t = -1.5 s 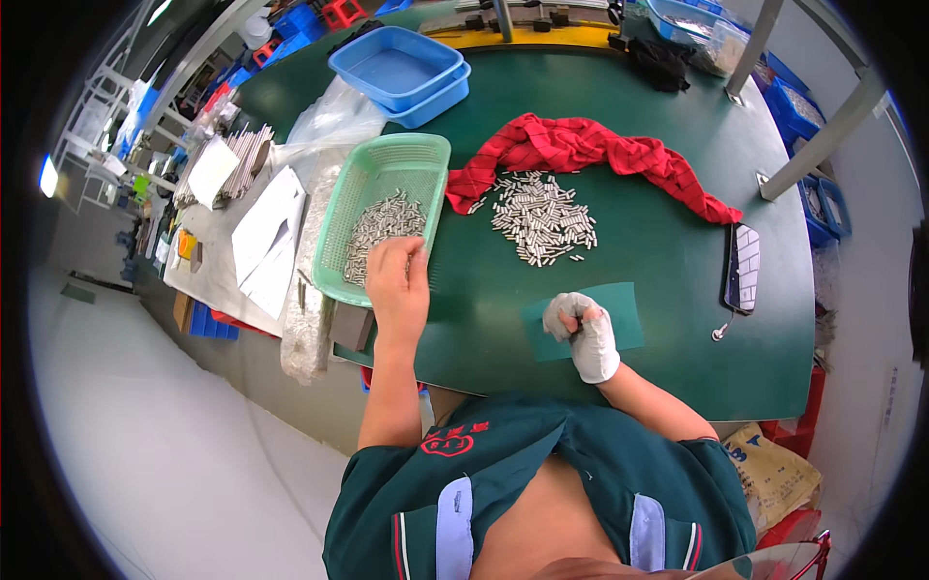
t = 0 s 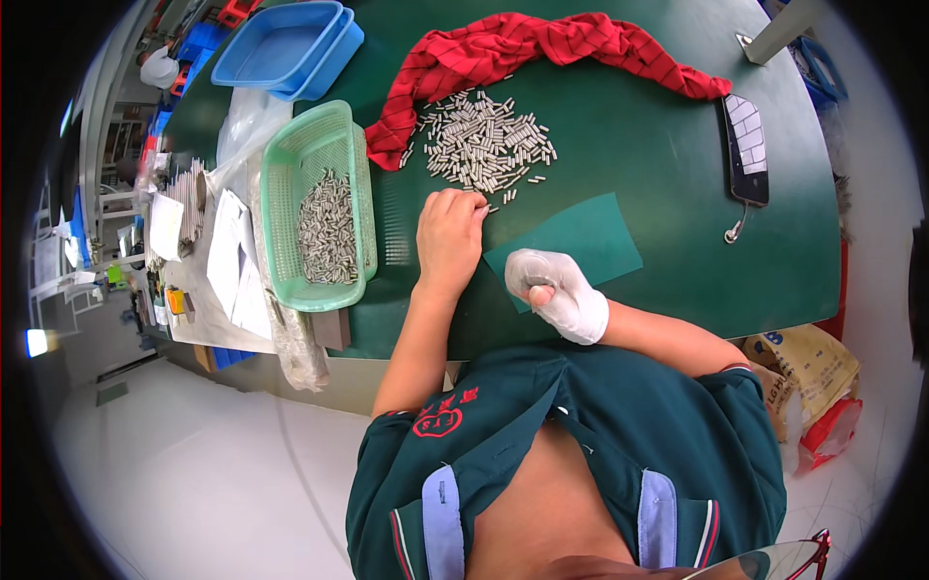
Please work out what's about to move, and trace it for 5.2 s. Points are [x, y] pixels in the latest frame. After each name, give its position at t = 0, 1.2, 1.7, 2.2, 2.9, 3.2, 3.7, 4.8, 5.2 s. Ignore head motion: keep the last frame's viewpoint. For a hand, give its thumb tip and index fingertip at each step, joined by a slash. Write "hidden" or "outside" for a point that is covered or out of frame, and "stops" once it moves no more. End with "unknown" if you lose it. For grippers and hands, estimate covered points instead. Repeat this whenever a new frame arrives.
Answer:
small silver metal pin: [492, 210] [512, 265] [511, 267] [511, 268] [506, 266] [463, 262] hidden hidden hidden
small silver metal pin: hidden hidden hidden hidden hidden hidden hidden [481, 219] [505, 256]
left hand: [482, 210]/[480, 203] [502, 271]/[499, 269] unknown
right hand: [521, 294]/[526, 298] [593, 179]/[571, 234] [572, 183]/[563, 237] [566, 188]/[556, 242] [558, 234]/[548, 267] [551, 266]/[546, 282] [553, 264]/[544, 280] [525, 289]/[522, 297] [584, 192]/[564, 243]

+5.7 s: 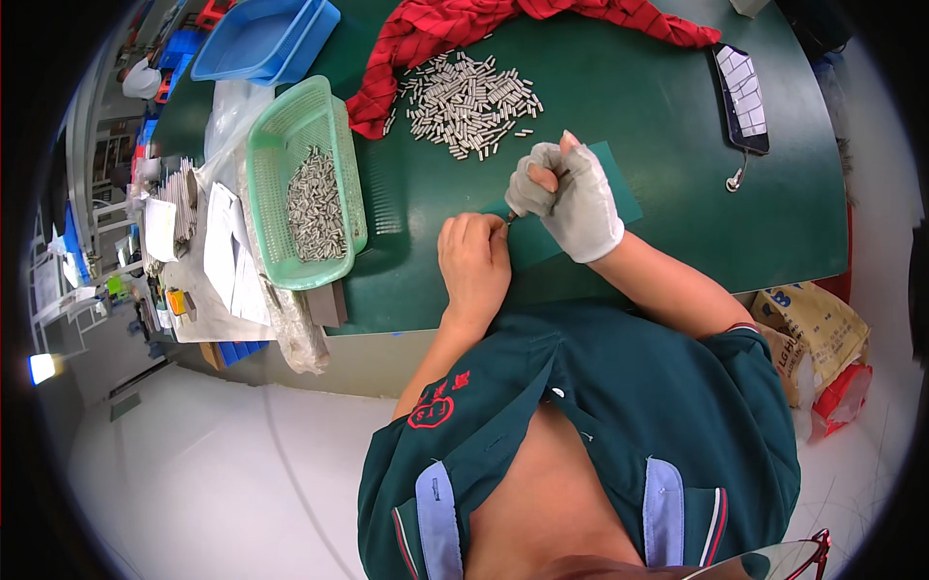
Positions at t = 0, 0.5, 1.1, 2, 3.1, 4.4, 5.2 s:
small silver metal pin: [508, 222] [507, 223] [479, 220] [427, 217] hidden hidden hidden
left hand: [499, 232]/[498, 229] [498, 230]/[497, 227] [503, 232]/[502, 229] [424, 222]/[419, 218] [401, 120]/[393, 110] [500, 185]/[497, 178] [411, 86]/[410, 75]
right hand: [562, 129]/[558, 187] [561, 129]/[552, 189] [556, 164]/[549, 217] [563, 199]/[546, 224] [550, 206]/[548, 228] [530, 241]/[535, 244] [522, 242]/[521, 248]

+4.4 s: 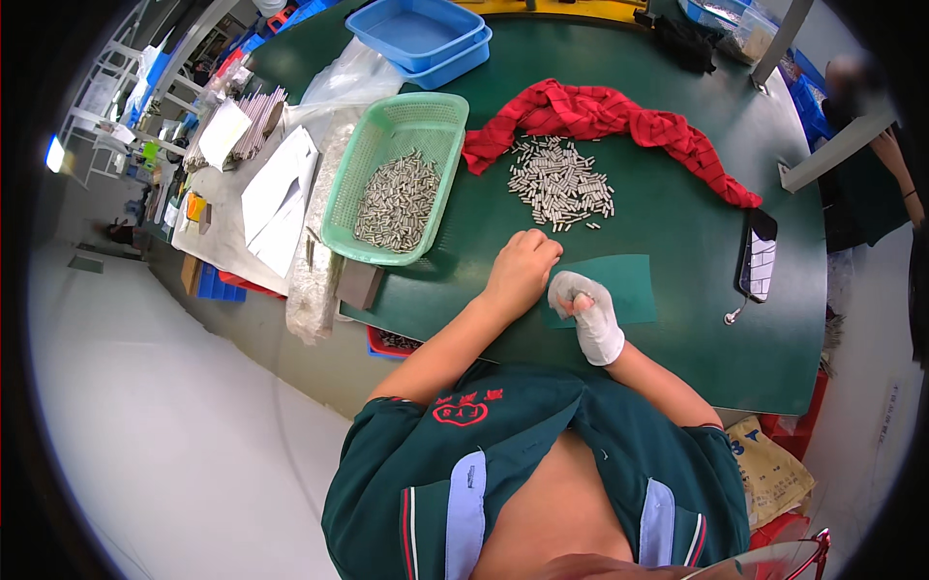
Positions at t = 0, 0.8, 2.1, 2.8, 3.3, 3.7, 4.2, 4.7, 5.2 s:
left hand: [553, 258]/[554, 252] [520, 148]/[524, 140] [533, 149]/[529, 148] [533, 146]/[530, 145] [525, 150]/[525, 150] [510, 166]/[508, 165] [502, 194]/[499, 193] [544, 218]/[540, 214] [510, 177]/[507, 173]
right hand: [582, 299]/[571, 310] [576, 297]/[560, 309] [601, 286]/[584, 303] [595, 283]/[583, 302] [593, 285]/[582, 303] [594, 284]/[578, 303] [579, 286]/[563, 302] [566, 289]/[561, 302] [562, 287]/[554, 302]

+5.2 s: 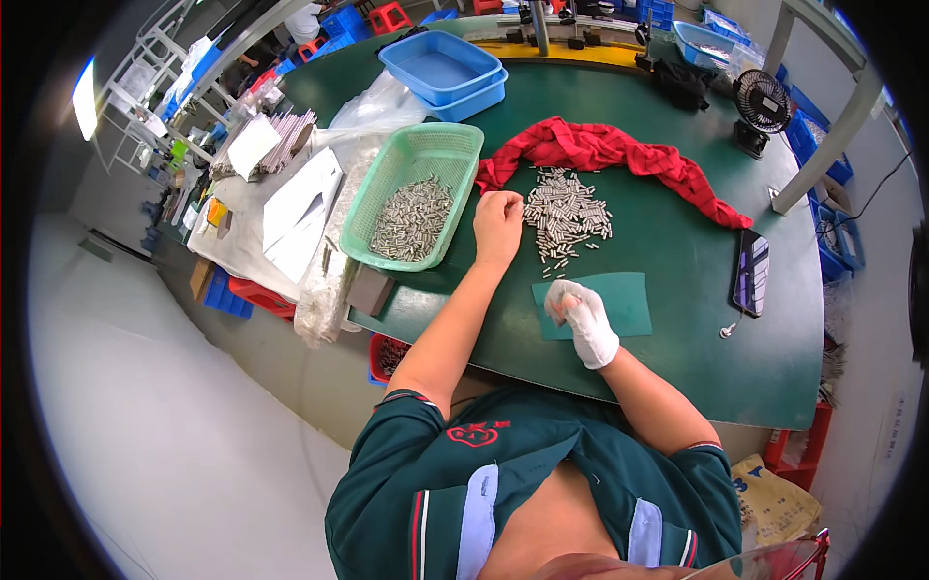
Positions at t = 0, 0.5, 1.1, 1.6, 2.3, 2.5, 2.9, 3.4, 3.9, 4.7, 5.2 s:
thin dark metal hand tool: hidden hidden hidden hidden [559, 297] [577, 296] [574, 299] [573, 300] [570, 297] [578, 299] [569, 299]
small silver metal pin: hidden hidden hidden [525, 268] hidden hidden hidden [543, 286] [532, 281] [543, 303] [550, 316]
left hand: [519, 205]/[517, 201] [513, 216]/[512, 212] [512, 220]/[505, 215] [521, 268]/[516, 263] [532, 284]/[531, 276] [533, 284]/[533, 275] [534, 284]/[530, 276] [540, 290]/[537, 281] [531, 290]/[526, 279] [542, 318]/[543, 310] [539, 319]/[541, 313]
right hand: [562, 294]/[555, 314] [576, 299]/[570, 319] [584, 295]/[575, 318] [597, 287]/[583, 312] [642, 254]/[611, 292] [653, 248]/[625, 287] [633, 247]/[616, 289] [642, 270]/[613, 305] [636, 275]/[600, 306] [638, 242]/[614, 286] [621, 249]/[603, 285]

